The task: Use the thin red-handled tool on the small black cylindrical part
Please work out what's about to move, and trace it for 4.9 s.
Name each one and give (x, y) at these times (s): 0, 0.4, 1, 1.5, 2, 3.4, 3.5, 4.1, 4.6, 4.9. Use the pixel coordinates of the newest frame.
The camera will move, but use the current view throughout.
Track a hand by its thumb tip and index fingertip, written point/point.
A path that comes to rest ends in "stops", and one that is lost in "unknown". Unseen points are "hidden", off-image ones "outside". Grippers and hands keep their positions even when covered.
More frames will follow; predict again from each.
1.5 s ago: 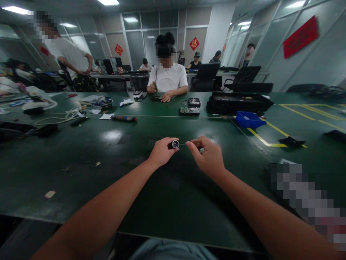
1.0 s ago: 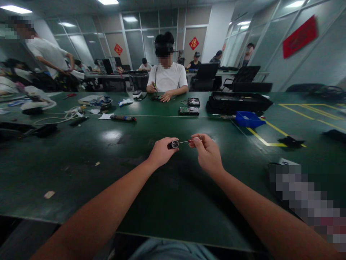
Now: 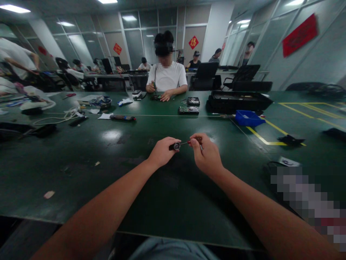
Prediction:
thin red-handled screwdriver: (192, 142) (194, 141) (194, 144) (188, 148) (184, 152) (189, 146) (189, 146) (189, 147) (192, 143) (192, 145)
left hand: (178, 150)/(182, 142) (178, 150)/(182, 142) (176, 150)/(182, 144) (174, 147)/(177, 138) (174, 147)/(176, 138) (181, 153)/(187, 148) (182, 154)/(187, 149) (181, 154)/(187, 151) (180, 152)/(185, 145) (177, 148)/(179, 139)
right hand: (192, 140)/(190, 139) (195, 138)/(193, 138) (192, 140)/(190, 140) (193, 141)/(188, 140) (179, 157)/(181, 155) (183, 149)/(184, 145) (183, 150)/(184, 146) (183, 151)/(183, 146) (189, 146)/(186, 138) (185, 143)/(184, 143)

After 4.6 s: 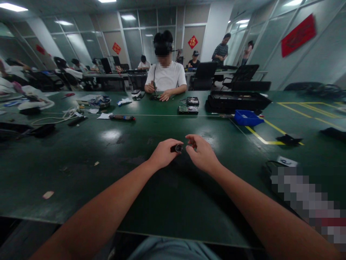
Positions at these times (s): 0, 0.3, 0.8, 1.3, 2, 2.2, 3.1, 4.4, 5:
small black cylindrical part with silver rim: (176, 149) (172, 144) stops
small round metal insert: (179, 149) (174, 143) stops
left hand: (180, 152)/(184, 145) (176, 148)/(179, 139) (176, 147)/(177, 137) (177, 148)/(178, 138) stops
right hand: (188, 145)/(185, 138) (184, 142)/(183, 143) (192, 140)/(188, 138) (186, 141)/(191, 146) (200, 131)/(195, 135) (202, 130)/(197, 134) (185, 143)/(185, 142) (185, 142)/(183, 145) (189, 143)/(184, 140)

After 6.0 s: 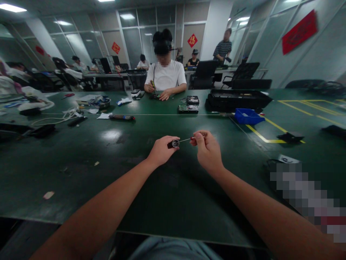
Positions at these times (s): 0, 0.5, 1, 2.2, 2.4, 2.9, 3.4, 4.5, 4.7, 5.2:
thin red-handled screwdriver: (194, 138) (192, 143) (192, 142) (191, 139) (192, 142) (191, 143) (194, 138) (192, 144) (192, 145) (191, 142)
right hand: (197, 133)/(194, 135) (185, 141)/(195, 148) (186, 142)/(187, 141) (194, 134)/(192, 135) (187, 139)/(190, 143) (187, 143)/(186, 141) (199, 131)/(195, 135) (185, 141)/(195, 149) (184, 142)/(192, 148) (188, 140)/(186, 138)

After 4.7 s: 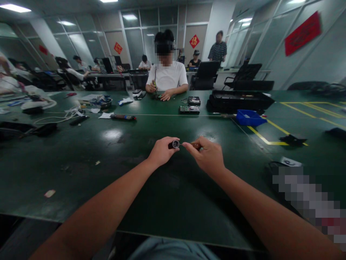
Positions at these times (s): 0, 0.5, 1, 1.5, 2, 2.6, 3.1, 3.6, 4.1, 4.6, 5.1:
thin red-handled screwdriver: (194, 146) (192, 143) (195, 139) (193, 140) (193, 140) (192, 144) (198, 138) (193, 139) (192, 143) (195, 138) (193, 139)
right hand: (185, 143)/(194, 149) (190, 141)/(187, 139) (200, 132)/(196, 135) (196, 136)/(193, 136) (196, 136)/(193, 137) (190, 143)/(186, 144) (203, 131)/(199, 134) (194, 137)/(192, 136) (190, 140)/(188, 140) (200, 132)/(196, 134) (197, 134)/(194, 136)

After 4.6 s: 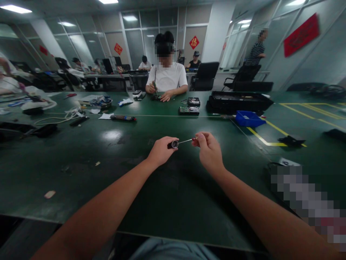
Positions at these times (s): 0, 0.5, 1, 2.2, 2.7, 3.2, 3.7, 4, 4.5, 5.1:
small black cylindrical part with silver rim: (172, 145) (173, 146) (173, 146) (173, 146) (172, 145) (173, 146) (174, 146) (174, 146) (176, 150) (178, 153)
thin red-handled screwdriver: (195, 139) (192, 141) (191, 146) (195, 142) (189, 151) (185, 159) (187, 155) (188, 152) (190, 150) (191, 147)
small round metal insert: (175, 144) (175, 145) (176, 145) (176, 146) (181, 160) hidden hidden hidden (180, 150) (181, 153)
left hand: (177, 149)/(180, 140) (178, 149)/(180, 140) (177, 150)/(180, 140) (176, 150)/(181, 142) (176, 149)/(179, 141) (176, 150)/(180, 141) (178, 150)/(181, 141) (179, 150)/(182, 142) (182, 154)/(187, 147) (183, 156)/(189, 150)
right hand: (200, 133)/(196, 136) (197, 135)/(193, 137) (189, 144)/(186, 145) (197, 136)/(195, 139) (196, 138)/(192, 137) (181, 167)/(183, 163) (184, 157)/(180, 160) (185, 154)/(180, 151) (184, 151)/(180, 149) (184, 150)/(185, 142)

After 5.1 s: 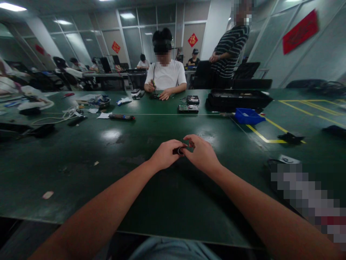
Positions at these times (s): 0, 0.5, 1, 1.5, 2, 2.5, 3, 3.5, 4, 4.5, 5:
small black cylindrical part with silver rim: (177, 151) (171, 143) (171, 142) (171, 143) stops
thin red-handled screwdriver: (190, 145) (194, 140) (191, 138) (192, 143) (189, 143) (190, 139) (193, 137) (193, 142) (189, 143) (191, 138) (192, 138)
small round metal insert: (181, 151) (173, 142) (173, 142) (174, 142) stops
left hand: (182, 154)/(188, 148) (176, 147)/(177, 138) (176, 146)/(177, 137) (176, 147)/(178, 138) stops
right hand: (183, 149)/(184, 140) (187, 140)/(186, 140) (191, 138)/(188, 134) (186, 140)/(195, 148) (186, 146)/(182, 143) (191, 137)/(188, 136) (198, 133)/(195, 134) (185, 142)/(191, 146) (184, 147)/(183, 141) (195, 134)/(192, 135) (197, 133)/(194, 134)

